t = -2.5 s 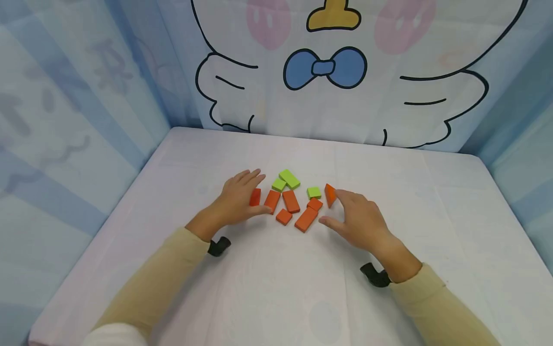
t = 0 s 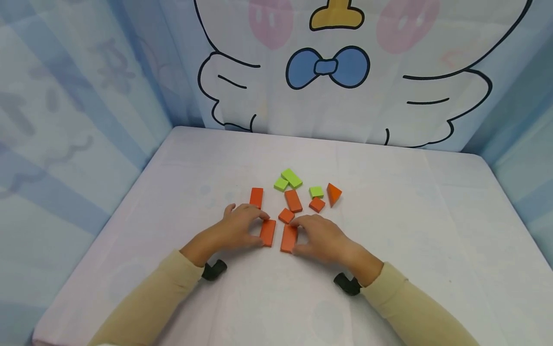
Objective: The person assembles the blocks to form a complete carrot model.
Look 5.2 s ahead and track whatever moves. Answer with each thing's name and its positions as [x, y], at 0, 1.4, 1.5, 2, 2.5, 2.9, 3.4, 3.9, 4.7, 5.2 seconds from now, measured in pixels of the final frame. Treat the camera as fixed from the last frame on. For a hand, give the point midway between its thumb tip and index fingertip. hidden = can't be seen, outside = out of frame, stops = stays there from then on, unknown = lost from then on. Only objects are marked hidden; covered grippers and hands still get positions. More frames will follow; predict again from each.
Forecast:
orange rectangular block: [289, 238] [274, 231] [273, 231] [273, 231] [273, 231] [273, 232] [273, 232] [273, 232] [273, 232] [280, 234]
orange rectangular block: [293, 201] [293, 201] [293, 201] [293, 201] [293, 201] [293, 200] [295, 205] [294, 207] [300, 223] [301, 235]
right hand: [293, 236] [278, 229] [277, 230] [277, 230] [279, 227] [293, 212] [298, 208] [297, 203] [302, 221] [303, 233]

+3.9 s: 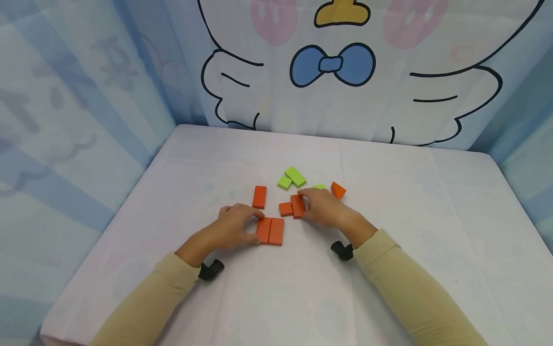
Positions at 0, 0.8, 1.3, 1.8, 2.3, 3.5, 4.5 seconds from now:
orange rectangular block: [264, 231] [264, 231] [270, 234] [275, 235] stops
orange rectangular block: [276, 232] [276, 232] [283, 234] [289, 235] stops
orange rectangular block: [298, 207] [303, 222] [304, 235] stops
small orange square block: [286, 209] [286, 209] [286, 209] [286, 209] [286, 209] [286, 209] [278, 198]
left hand: [264, 228] [265, 229] [271, 232] [276, 234] [279, 234] [288, 209] [286, 183]
right hand: [301, 203] [306, 221] [307, 233] stops

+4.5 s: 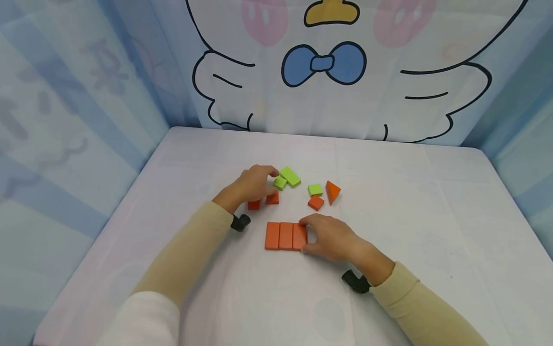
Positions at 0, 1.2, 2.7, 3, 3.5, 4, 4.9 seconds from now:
green rectangular block: [290, 177] [296, 182] [286, 205] [289, 208] [288, 212] [288, 217] [288, 217]
left hand: [280, 183] [294, 179] [283, 204] [287, 207] [288, 211] stops

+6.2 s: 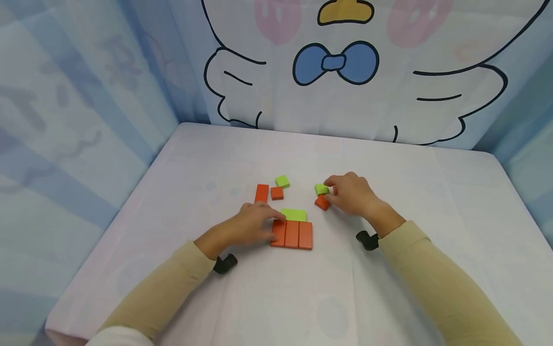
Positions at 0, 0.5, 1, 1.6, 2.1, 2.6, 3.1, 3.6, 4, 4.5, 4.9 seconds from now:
small green square block: [321, 189] [319, 189] [314, 191] [307, 200] [310, 205] stops
right hand: [327, 190] [322, 187] [315, 187] [308, 197] [310, 204] [309, 205] [309, 206] [309, 205] [310, 210] [306, 216] [305, 216]

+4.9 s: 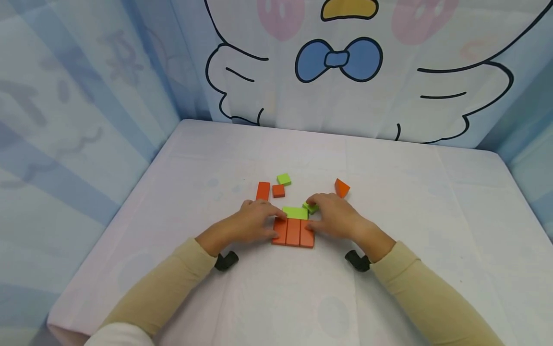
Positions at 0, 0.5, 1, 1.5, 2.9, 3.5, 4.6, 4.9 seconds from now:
small green square block: [283, 179] [283, 179] [284, 179] [281, 182] [281, 201] stops
left hand: [284, 225] [286, 184] [289, 182] [282, 181] [286, 201] [285, 200] [269, 187] [274, 186]

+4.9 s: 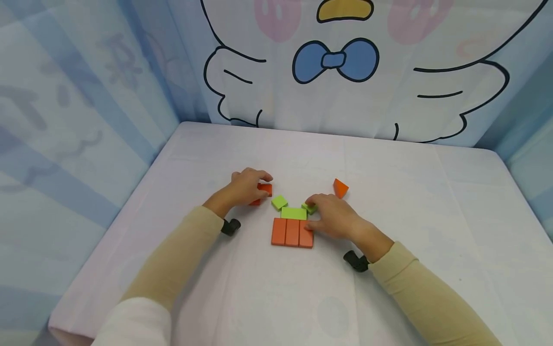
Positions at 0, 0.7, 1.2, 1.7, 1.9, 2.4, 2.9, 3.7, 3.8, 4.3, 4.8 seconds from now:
small orange square block: [266, 190] [266, 190] [267, 190] [267, 189] [269, 187] [275, 200] [278, 233] [283, 251] stops
left hand: [272, 187] [272, 188] [271, 189] [270, 187] [272, 186] [278, 199] [280, 231] [285, 252] [285, 252] [286, 250] [284, 229]

